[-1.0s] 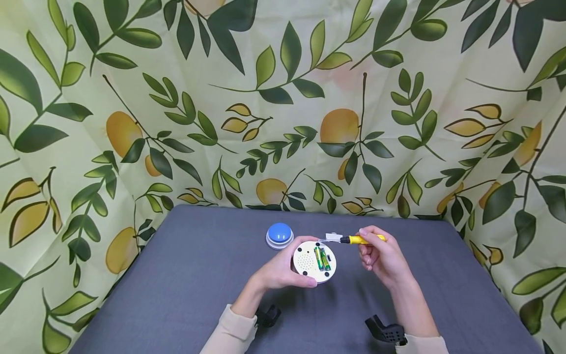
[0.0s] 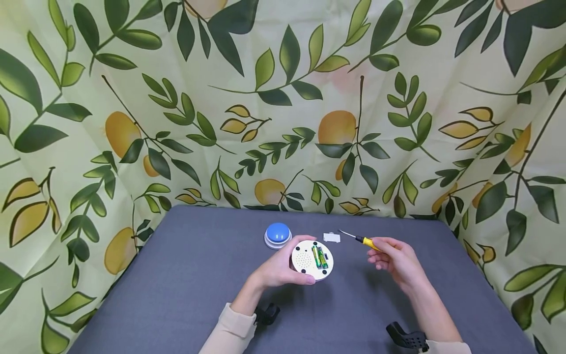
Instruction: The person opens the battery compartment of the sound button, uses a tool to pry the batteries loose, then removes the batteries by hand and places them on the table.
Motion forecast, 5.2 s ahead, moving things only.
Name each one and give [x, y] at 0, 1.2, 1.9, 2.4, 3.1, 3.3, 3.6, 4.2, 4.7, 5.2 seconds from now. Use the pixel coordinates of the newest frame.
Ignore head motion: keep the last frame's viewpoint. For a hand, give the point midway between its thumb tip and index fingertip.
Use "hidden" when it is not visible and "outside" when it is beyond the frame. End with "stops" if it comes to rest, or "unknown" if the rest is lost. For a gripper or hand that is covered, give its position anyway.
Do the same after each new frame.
yellow-handled screwdriver: [367, 242] [397, 254] [395, 257] [394, 260] stops
right hand: [374, 244] [405, 258] [402, 262] [407, 260] [387, 244] [381, 244] [371, 247] [349, 257] [332, 266] [329, 267]

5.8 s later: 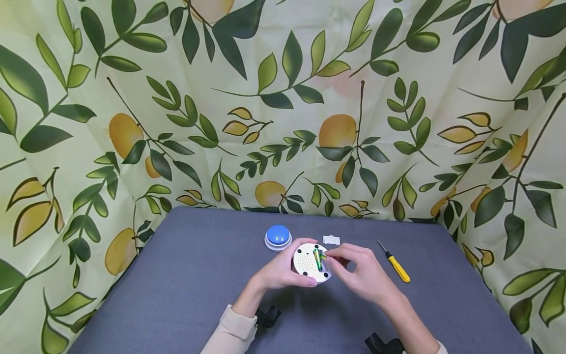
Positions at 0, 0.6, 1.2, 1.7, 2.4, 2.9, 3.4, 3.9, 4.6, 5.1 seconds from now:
green battery: [323, 257] [323, 256] [327, 254] [329, 253] [338, 242] [335, 241] [334, 244] stops
right hand: [329, 264] [328, 264] [334, 260] [339, 257] [347, 247] [346, 244] [344, 247] [342, 250] [342, 250] [345, 239]

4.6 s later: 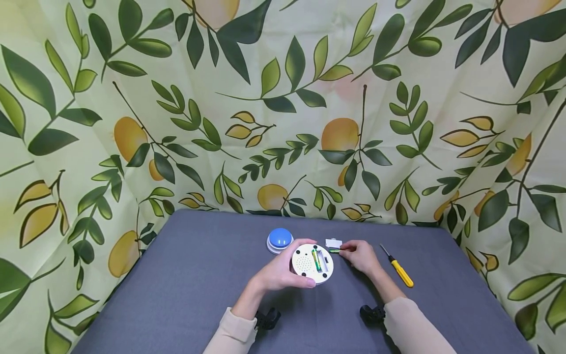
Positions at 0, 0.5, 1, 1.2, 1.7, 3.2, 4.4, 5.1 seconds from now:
green battery: [317, 261] [317, 261] [317, 260] [316, 259] [317, 260] [322, 261] [335, 249] [336, 250]
right hand: [345, 253] [347, 242] [341, 239] [338, 240] [326, 249] [331, 256] [346, 252] [348, 253]

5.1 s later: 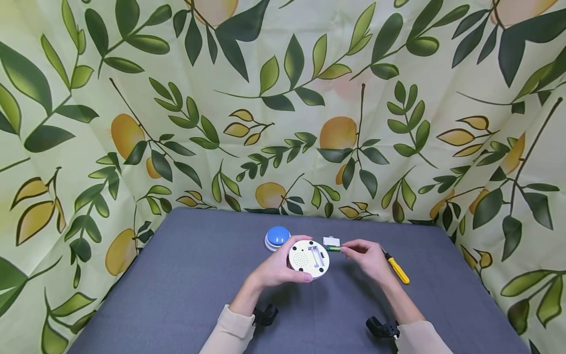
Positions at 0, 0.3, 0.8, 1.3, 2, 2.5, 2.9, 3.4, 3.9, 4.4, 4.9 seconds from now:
round sound button with white base: [309, 260] [308, 260] [309, 260] [309, 260] [312, 258] [313, 253] [316, 249] [327, 256] [344, 260] [358, 261] [364, 262]
left hand: [314, 260] [314, 260] [314, 260] [313, 260] [316, 260] [317, 253] [315, 248] [320, 257] [336, 263] [351, 265] [359, 267]
right hand: [346, 251] [345, 252] [344, 255] [344, 256] [347, 254] [337, 258] [332, 260] [338, 260] [355, 263] [370, 265] [377, 266]

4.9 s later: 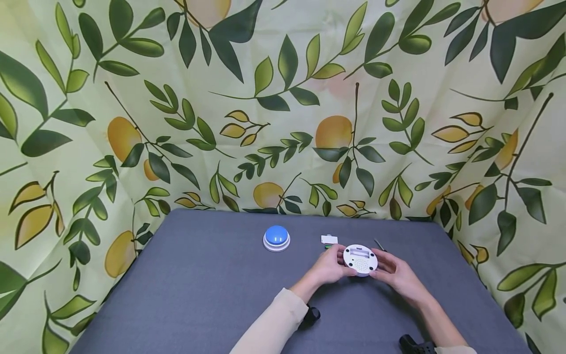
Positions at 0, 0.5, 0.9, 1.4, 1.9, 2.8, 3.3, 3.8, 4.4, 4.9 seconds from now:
left hand: [357, 265] [357, 267] [350, 259] [326, 246] [297, 237] [273, 231] [275, 235] [273, 238] [275, 235] [280, 240]
right hand: [374, 263] [376, 264] [379, 258] [360, 246] [334, 234] [295, 230] [287, 236] [286, 239] [288, 235] [294, 240]

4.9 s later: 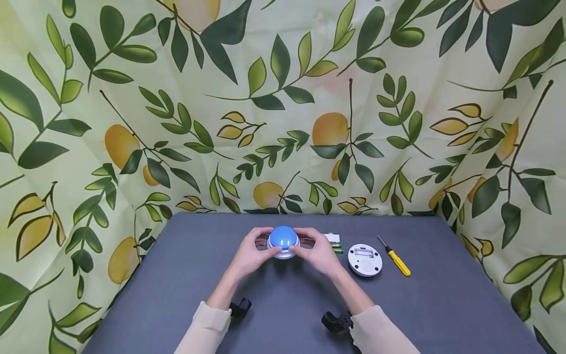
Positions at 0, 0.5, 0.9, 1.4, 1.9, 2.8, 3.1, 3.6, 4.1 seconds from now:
blue-topped sound button: [284, 242] [290, 247] [294, 243] [300, 240] [303, 238] [301, 241] [302, 242] [304, 245] [308, 249]
left hand: [280, 241] [286, 246] [289, 240] [294, 235] [295, 236] [295, 238] [294, 238] [298, 240] [306, 248]
right hand: [294, 241] [301, 248] [305, 249] [310, 244] [317, 240] [316, 240] [315, 240] [317, 239] [320, 241]

